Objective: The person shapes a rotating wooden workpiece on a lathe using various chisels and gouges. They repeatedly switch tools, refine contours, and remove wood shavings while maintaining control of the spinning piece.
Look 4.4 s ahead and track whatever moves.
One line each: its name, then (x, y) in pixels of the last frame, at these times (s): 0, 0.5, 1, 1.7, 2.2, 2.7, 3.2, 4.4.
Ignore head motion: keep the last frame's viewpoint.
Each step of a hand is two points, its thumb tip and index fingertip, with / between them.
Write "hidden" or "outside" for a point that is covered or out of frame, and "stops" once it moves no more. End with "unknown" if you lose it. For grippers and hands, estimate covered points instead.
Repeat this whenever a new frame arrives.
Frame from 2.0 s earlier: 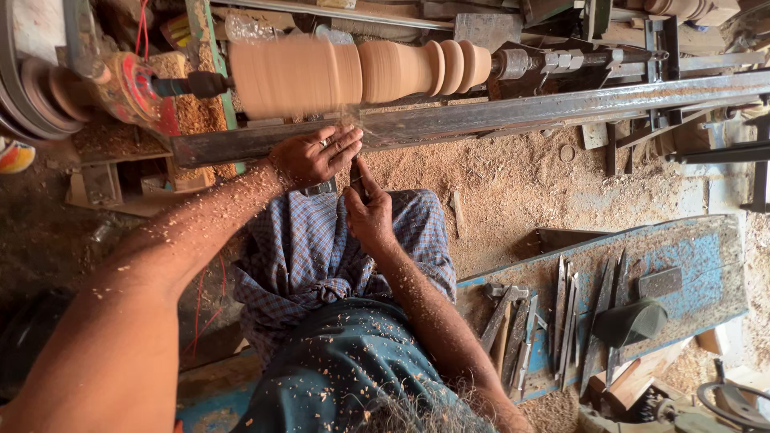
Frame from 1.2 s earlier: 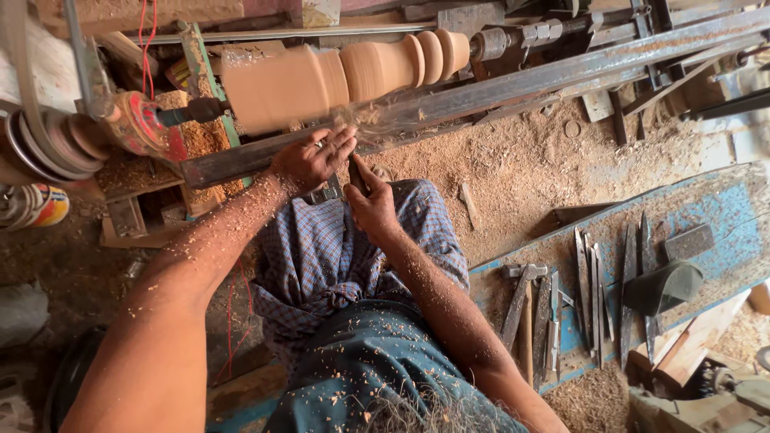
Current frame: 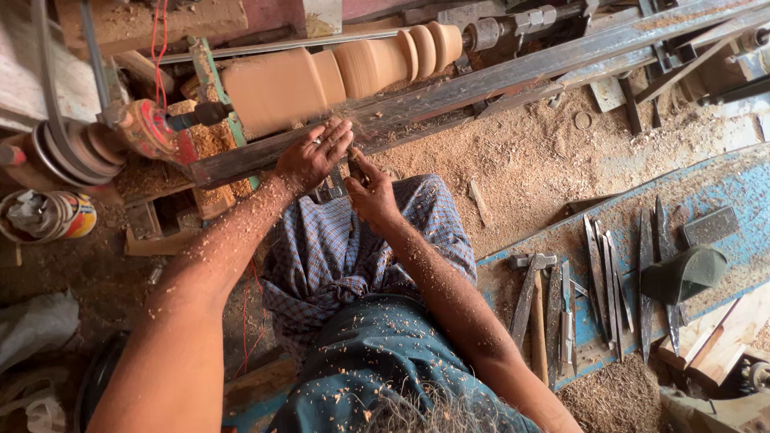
wide chisel with wooden handle: (356, 168) (355, 167) (384, 170) (363, 170) (365, 170) (368, 165) (376, 163) (375, 166)
left hand: (335, 151)/(349, 131) (329, 151)/(345, 127) (328, 121)/(313, 38) (352, 151)/(362, 129) (347, 142)/(366, 126) (348, 148)/(365, 127) (343, 140)/(370, 124) (359, 148)/(372, 127)
right hand: (348, 182)/(358, 152) (345, 179)/(355, 149) (386, 207)/(391, 174) (356, 183)/(366, 153) (360, 181)/(365, 152) (365, 182)/(367, 154) (369, 179)/(372, 147) (372, 184)/(376, 153)

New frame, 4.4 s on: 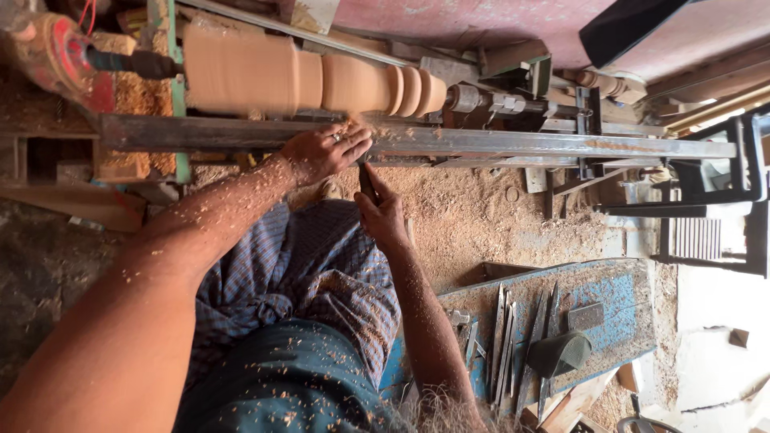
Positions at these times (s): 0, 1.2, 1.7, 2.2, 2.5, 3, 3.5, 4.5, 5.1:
wide chisel with wooden handle: (365, 178) (336, 166) (326, 157) (328, 164) (329, 170) (338, 169) (342, 163) (356, 160) (362, 163)
left hand: (352, 156)/(369, 139) (337, 159)/(352, 149) (321, 157)/(344, 145) (322, 151)/(343, 141) (320, 149)/(345, 142) (316, 144)/(349, 135) (311, 140)/(345, 131) (326, 134)/(359, 125) (337, 138)/(366, 129)
right hand: (359, 196)/(367, 166) (314, 183)/(341, 152) (303, 175)/(332, 149) (314, 184)/(333, 152) (317, 186)/(334, 154) (328, 192)/(338, 156) (337, 185)/(342, 149) (346, 182)/(356, 145) (353, 178)/(363, 147)

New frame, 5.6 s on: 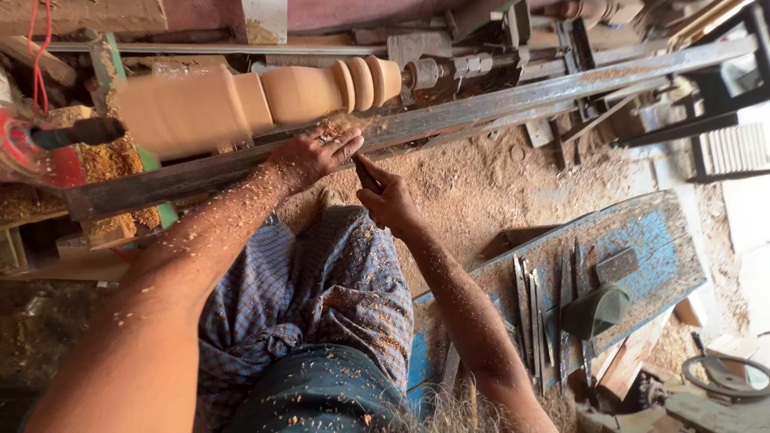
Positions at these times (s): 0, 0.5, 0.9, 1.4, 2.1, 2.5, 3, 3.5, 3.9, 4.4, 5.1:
wide chisel with wooden handle: (363, 172) (358, 181) (354, 183) (347, 185) (323, 190) (305, 191) (442, 218) (435, 340) stops
long flat pointed steel chisel: (523, 313) (523, 313) (523, 313) (523, 313) (523, 313) (523, 313) (523, 313) (523, 313) (523, 313) (523, 313) (519, 280)
left hand: (335, 156)/(361, 139) (350, 152)/(362, 136) (358, 155)/(361, 139) (352, 155)/(355, 140) (346, 154)/(341, 143) (311, 174)/(322, 156) (264, 232)/(257, 219) (320, 241)/(318, 237) (315, 240)/(314, 232) (310, 233)/(309, 228) (311, 235)/(312, 228)
right hand: (360, 193)/(361, 158) (363, 197)/(368, 158) (360, 201)/(365, 163) (348, 203)/(359, 164) (319, 201)/(338, 163) (292, 188)/(321, 157) (424, 250)/(430, 240) (463, 348)/(468, 349) (477, 341)/(491, 329) (496, 308)/(511, 309) (491, 287)/(497, 283)

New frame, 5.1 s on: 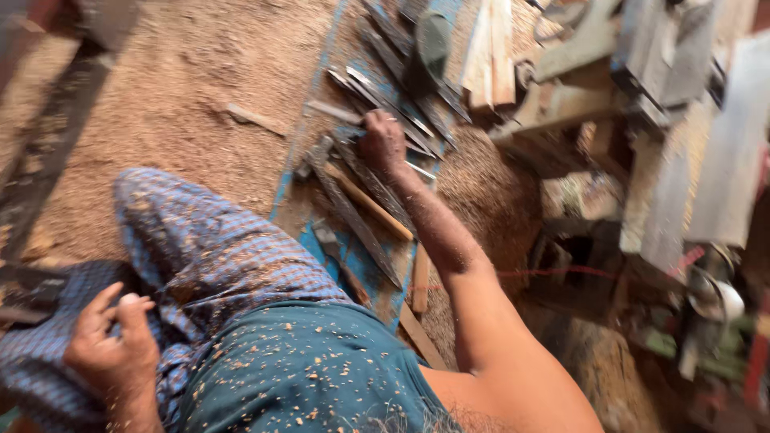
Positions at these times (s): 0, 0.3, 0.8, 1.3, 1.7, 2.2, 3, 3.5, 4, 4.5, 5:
long flat pointed steel chisel: (359, 120) (377, 130) (371, 134) (371, 134) (381, 139) (373, 170) (134, 284) (25, 288) outside outside outside
long dark tapered steel chisel: (407, 84) (407, 84) (394, 72) (401, 87) (405, 95) (410, 105) stops
left hand: (126, 306)/(121, 298) (123, 306)/(121, 296) (121, 310)/(113, 307) (139, 295)/(134, 292) (125, 291)/(119, 277) (138, 275)/(133, 262) (60, 216)/(122, 219) outside outside outside outside
right hand: (365, 131)/(366, 123) (384, 140)/(389, 125) (433, 117)/(448, 99) (425, 144)/(427, 141) (420, 172)/(416, 169) (420, 225)/(427, 218) (286, 265)/(270, 230) (198, 287)/(170, 241) (188, 265)/(162, 225) (182, 257)/(157, 218) (181, 275)/(155, 234)

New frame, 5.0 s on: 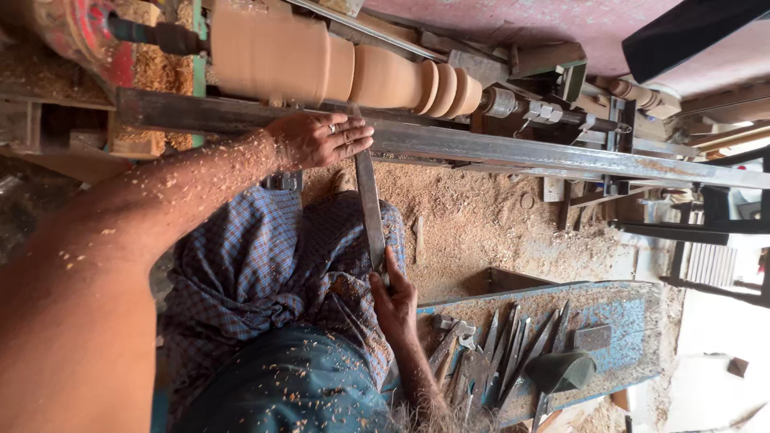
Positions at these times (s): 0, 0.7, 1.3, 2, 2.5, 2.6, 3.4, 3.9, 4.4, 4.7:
left hand: (340, 137)/(367, 139) (342, 148)/(367, 138) (346, 135)/(367, 137) (346, 139)/(369, 131) (347, 142)/(369, 126) stops
right hand: (373, 276)/(389, 248) (378, 276)/(393, 248) (391, 272)/(404, 244) (402, 266)/(410, 238) (397, 265)/(408, 235) (396, 265)/(407, 236) (376, 267)/(391, 239) (374, 271)/(390, 243) (378, 269)/(393, 241) (386, 265)/(396, 239)

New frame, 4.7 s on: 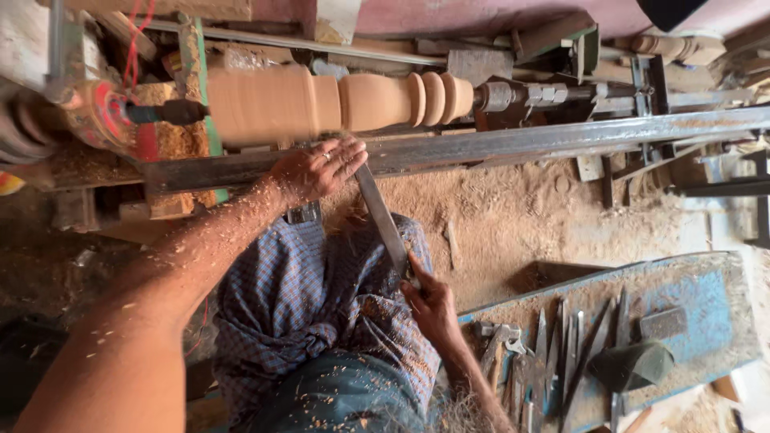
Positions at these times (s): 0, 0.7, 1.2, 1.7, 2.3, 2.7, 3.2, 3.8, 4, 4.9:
long flat pointed steel chisel: (380, 216) (373, 221) (377, 221) (376, 218) (377, 220) (378, 215) (380, 213) (362, 211) (360, 213) (370, 208)
left hand: (340, 165)/(359, 152) (337, 160)/(362, 159) (339, 164)/(359, 156) (334, 157)/(368, 154) (329, 167)/(359, 165) (324, 163)/(357, 161) (331, 155)/(358, 155) (326, 159)/(347, 149) (322, 160)/(339, 146) (326, 162)/(345, 151)
right hand: (401, 285)/(408, 257) (391, 292)/(403, 264) (400, 285)/(406, 257) (388, 296)/(400, 266) (401, 288)/(408, 261) (402, 283)/(410, 256) (405, 279)/(411, 252) (393, 283)/(398, 254) (384, 281)/(392, 250) (401, 280)/(406, 249)

